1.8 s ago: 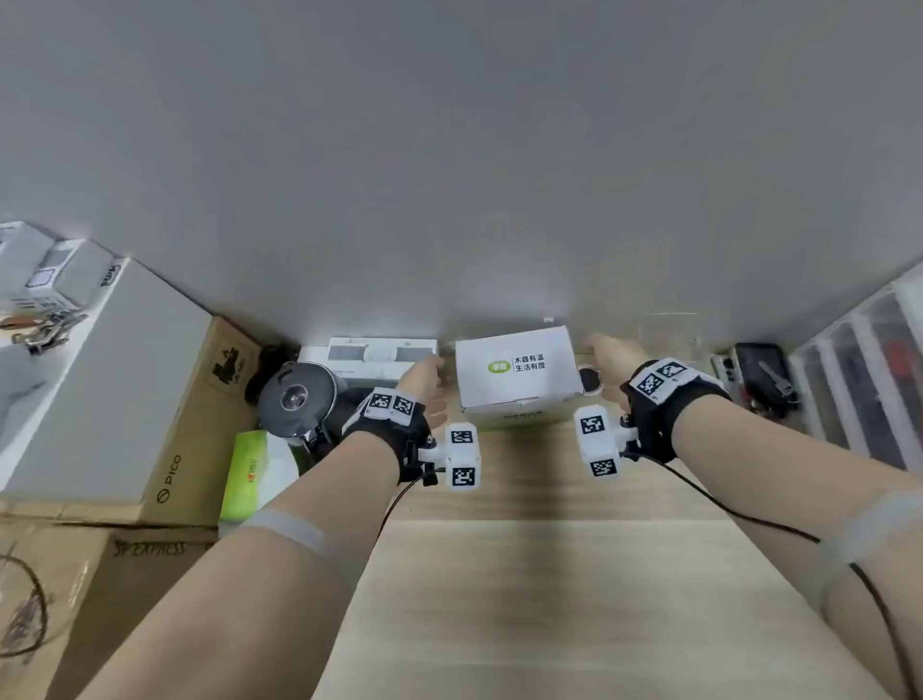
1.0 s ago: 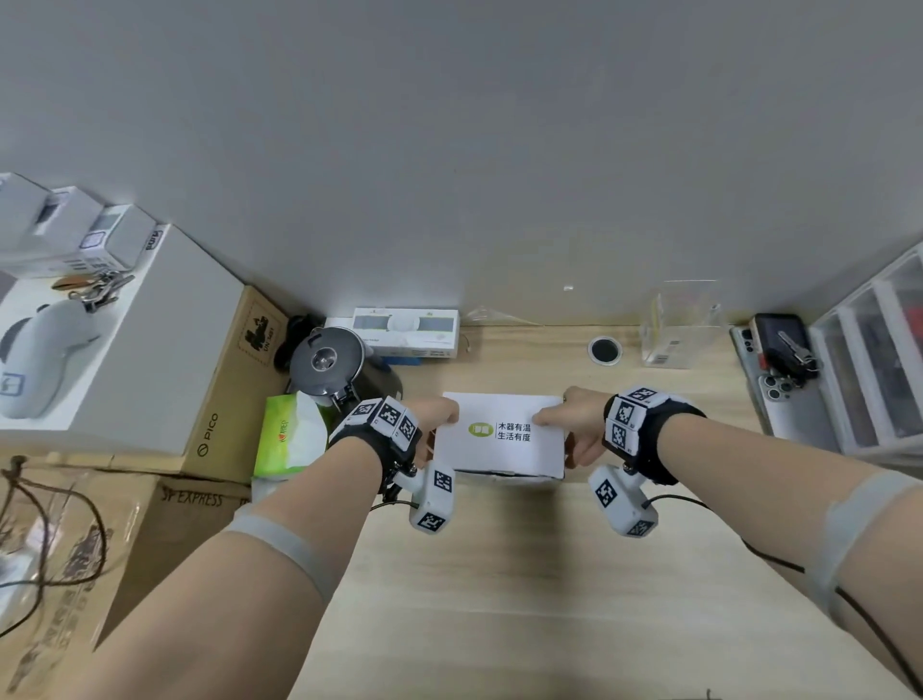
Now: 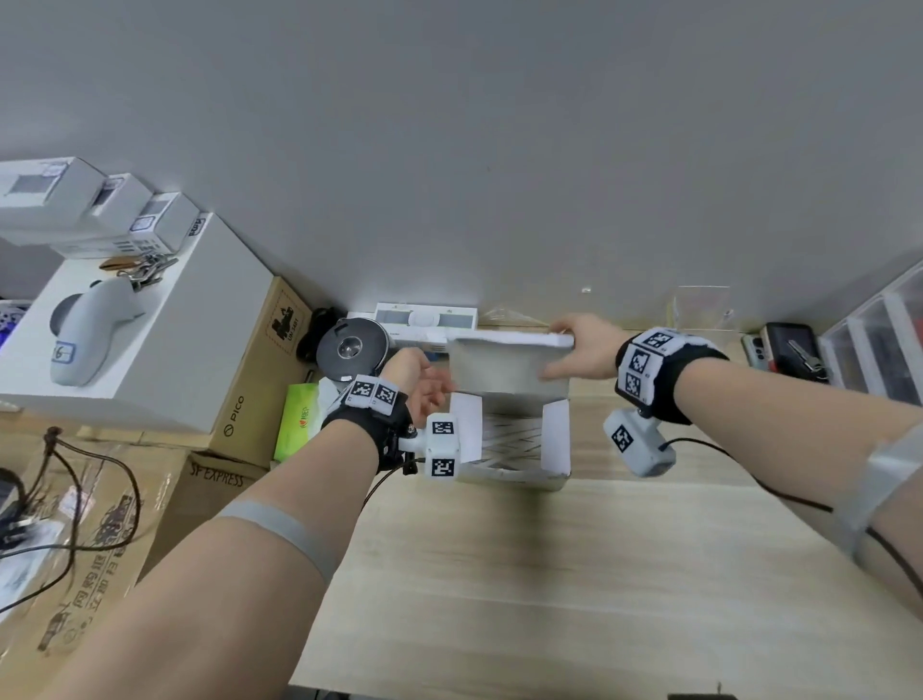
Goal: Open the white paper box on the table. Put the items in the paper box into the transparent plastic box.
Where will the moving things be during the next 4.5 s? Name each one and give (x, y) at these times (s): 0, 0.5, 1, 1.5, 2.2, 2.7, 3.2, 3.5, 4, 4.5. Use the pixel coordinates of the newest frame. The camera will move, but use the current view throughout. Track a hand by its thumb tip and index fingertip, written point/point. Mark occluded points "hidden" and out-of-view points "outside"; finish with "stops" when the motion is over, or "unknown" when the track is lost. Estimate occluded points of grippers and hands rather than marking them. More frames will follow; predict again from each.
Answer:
white paper box: (509, 426) (508, 426) (513, 430) (511, 429) (522, 432) (528, 432) (510, 408) stops
transparent plastic box: (701, 312) (701, 312) (701, 312) (701, 312) (701, 312) (701, 312) (703, 319) (708, 324) (648, 412) (581, 488)
left hand: (429, 378)/(447, 383) (493, 409)/(439, 401) (483, 423)/(431, 403) (449, 408)/(443, 410) (469, 410)/(459, 422) (461, 399)/(455, 406) (577, 360)/(576, 361) (581, 373)/(577, 366) (656, 397)/(600, 350) (581, 483)/(566, 441)
right hand: (539, 373)/(553, 332) (547, 365)/(561, 330) (532, 426)/(518, 428) (536, 439)/(550, 446) (584, 403)/(603, 410) (576, 420)/(596, 435) (686, 357)/(678, 354) (704, 365)/(705, 374) (660, 383)/(665, 385) (602, 372)/(603, 377)

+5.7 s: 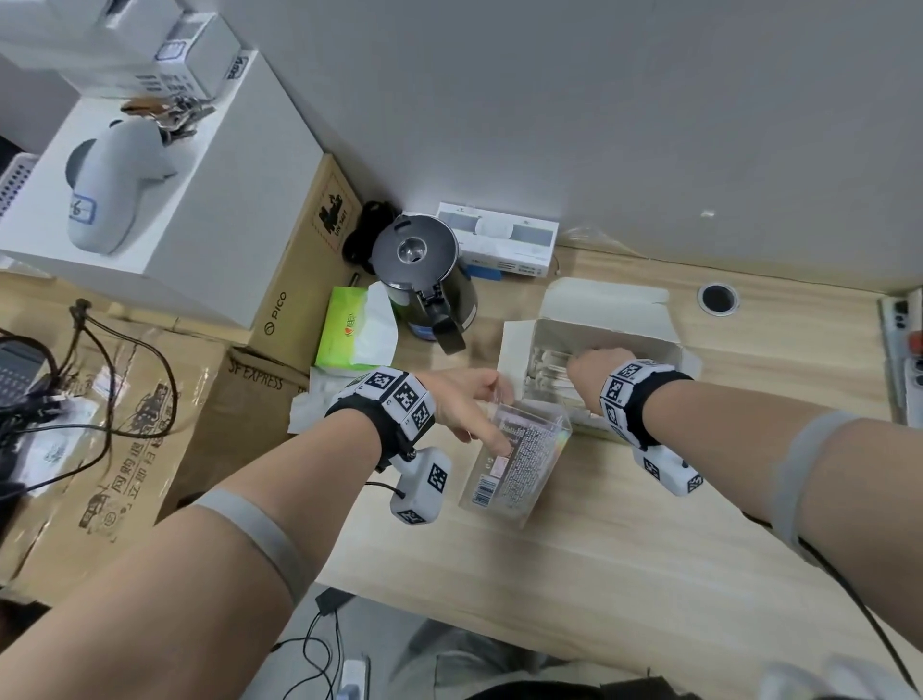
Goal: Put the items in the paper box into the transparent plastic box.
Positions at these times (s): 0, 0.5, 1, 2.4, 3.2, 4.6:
transparent plastic box: (516, 462) (522, 464) (530, 465) (541, 464) (528, 466) (514, 450)
bunch of paper-wrapped sticks: hidden (558, 378) (568, 368) (551, 431) (542, 427) (526, 424)
left hand: (509, 452)/(511, 411) (513, 453)/(513, 413) (518, 448)/(515, 400) (534, 457)/(536, 404) (512, 456)/(529, 410) (503, 462)/(509, 418)
right hand: (608, 401)/(596, 390) (603, 394)/(603, 392) (608, 383)/(605, 378) (601, 434)/(558, 384) (579, 339)/(576, 331) (604, 410)/(591, 367)

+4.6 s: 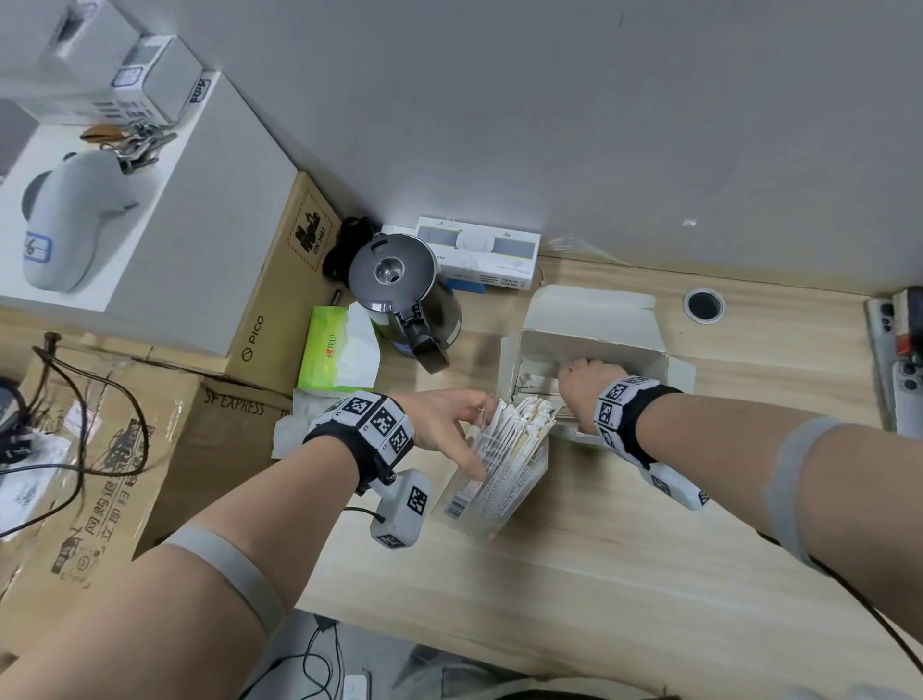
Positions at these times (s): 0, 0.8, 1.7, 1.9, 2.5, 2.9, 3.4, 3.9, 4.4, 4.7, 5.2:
transparent plastic box: (498, 478) (498, 479) (504, 478) (508, 475) (525, 473) (514, 476) (523, 480) (524, 478) (503, 490) (496, 486) (494, 479)
bunch of paper-wrapped sticks: hidden (546, 386) (593, 361) (602, 351) (546, 419) (557, 413) (563, 418) (547, 439) hidden hidden hidden
left hand: (488, 488)/(494, 440) (485, 481)/(500, 438) (495, 485)/(504, 428) (494, 475)/(510, 425) (522, 477)/(529, 420) (504, 476)/(518, 419) (513, 478)/(529, 427) (515, 489)/(523, 416) (495, 498)/(495, 434) (484, 487)/(495, 435) (480, 475)/(497, 428)
right hand: (592, 424)/(578, 380) (604, 401)/(588, 395) (619, 387)/(634, 360) (628, 379)/(634, 354) (599, 418)/(594, 409) (617, 414)/(604, 385) (625, 391)/(612, 379) (598, 419)/(546, 397) (615, 373)/(608, 357) (588, 413)/(581, 390) (585, 420)/(580, 394)

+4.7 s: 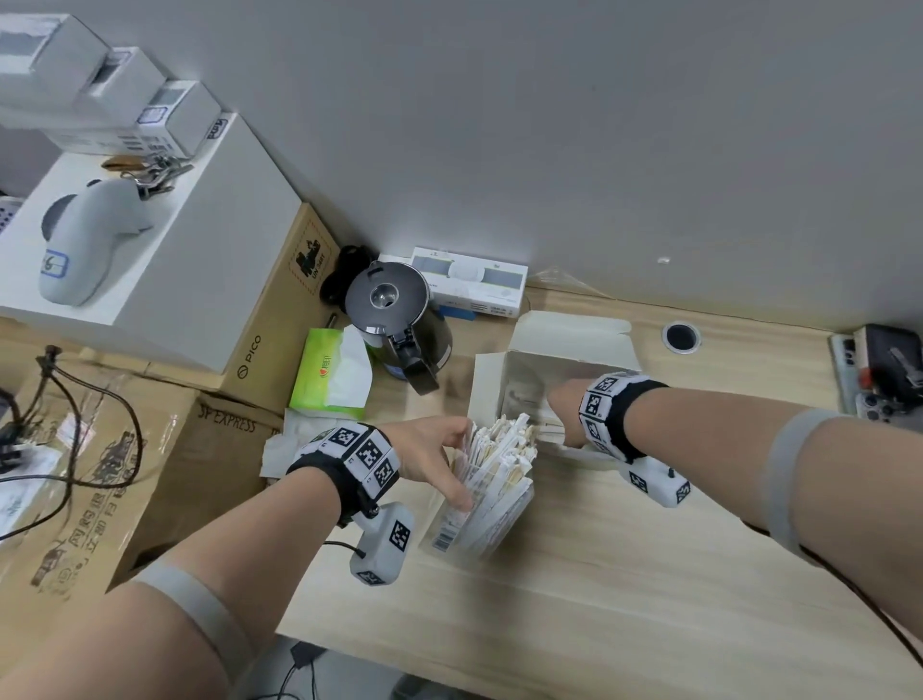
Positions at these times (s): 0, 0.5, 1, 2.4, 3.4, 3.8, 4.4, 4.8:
left hand: (468, 505)/(481, 455) (464, 494)/(482, 449) (470, 492)/(491, 447) (471, 491)/(495, 445) (473, 490)/(495, 446) (474, 492)/(496, 445) (466, 494)/(491, 445) (484, 486)/(499, 438)
right hand: (571, 436)/(564, 414) (567, 443)/(563, 419) (568, 428)/(569, 421) (562, 443)/(545, 420) (550, 433)/(552, 420) (544, 420)/(560, 421) (569, 435)/(555, 432) (567, 439)/(556, 437)

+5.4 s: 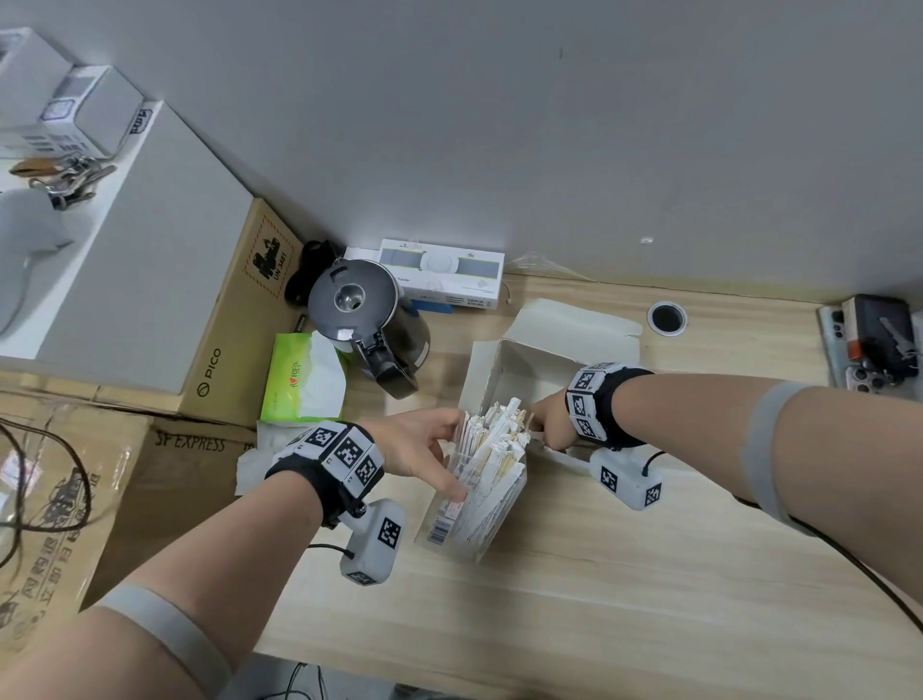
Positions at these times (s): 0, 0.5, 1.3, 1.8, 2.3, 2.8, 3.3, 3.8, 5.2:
transparent plastic box: (473, 499) (476, 501) (478, 501) (474, 496) (476, 486) (510, 473) (515, 469) (528, 472) (769, 453)
bunch of paper-wrapped sticks: hidden hidden hidden hidden (554, 343) (543, 345) (523, 444) hidden hidden
left hand: (469, 495)/(487, 441) (470, 496)/(488, 441) (474, 496)/(489, 442) (467, 493)/(486, 437) (469, 494)/(490, 430) (513, 483)/(520, 406) (516, 488)/(523, 405) (526, 475)/(536, 426) (789, 484)/(777, 396)
right hand: (558, 432)/(558, 436) (562, 450)/(546, 435) unknown

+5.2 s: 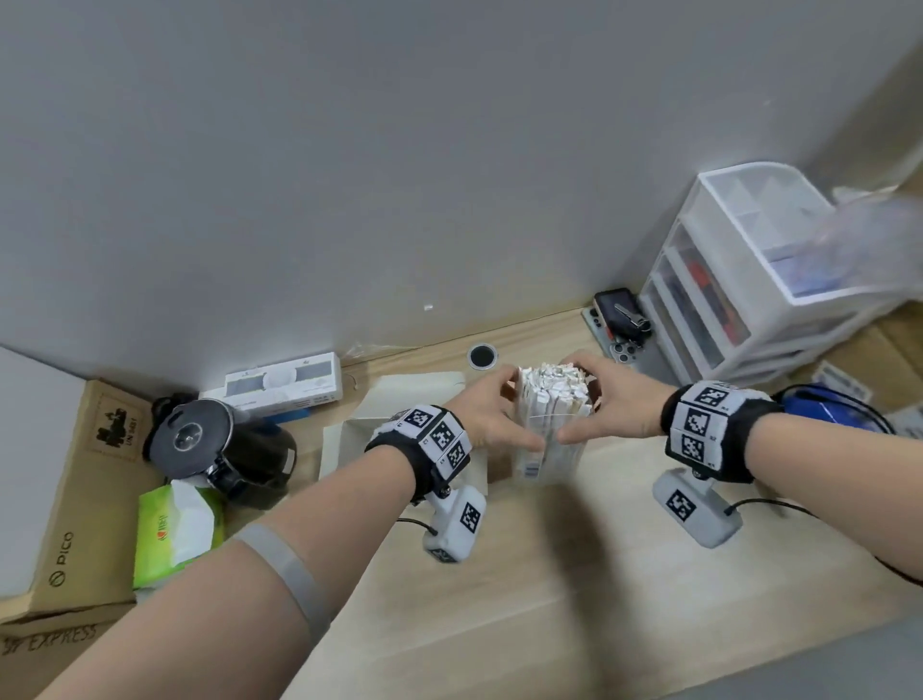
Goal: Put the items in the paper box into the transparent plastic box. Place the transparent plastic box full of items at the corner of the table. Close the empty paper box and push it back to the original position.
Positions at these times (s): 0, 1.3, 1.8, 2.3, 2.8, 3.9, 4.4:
white paper box: (389, 426) (389, 426) (401, 445) (386, 452) (395, 445) (402, 452) (399, 455)
transparent plastic box: (549, 430) (531, 325) stops
left hand: (544, 448)/(531, 387) (439, 345)/(442, 334) (340, 417)/(334, 404) (349, 454)/(333, 466) (359, 446)/(341, 431) (362, 457)/(350, 418) (385, 492)/(361, 436)
right hand: (559, 438)/(559, 382) (522, 330)/(530, 293) (455, 460)/(479, 444) (461, 423)/(468, 412) (438, 400)/(462, 374) (458, 432)/(446, 379) (464, 467)/(449, 404)

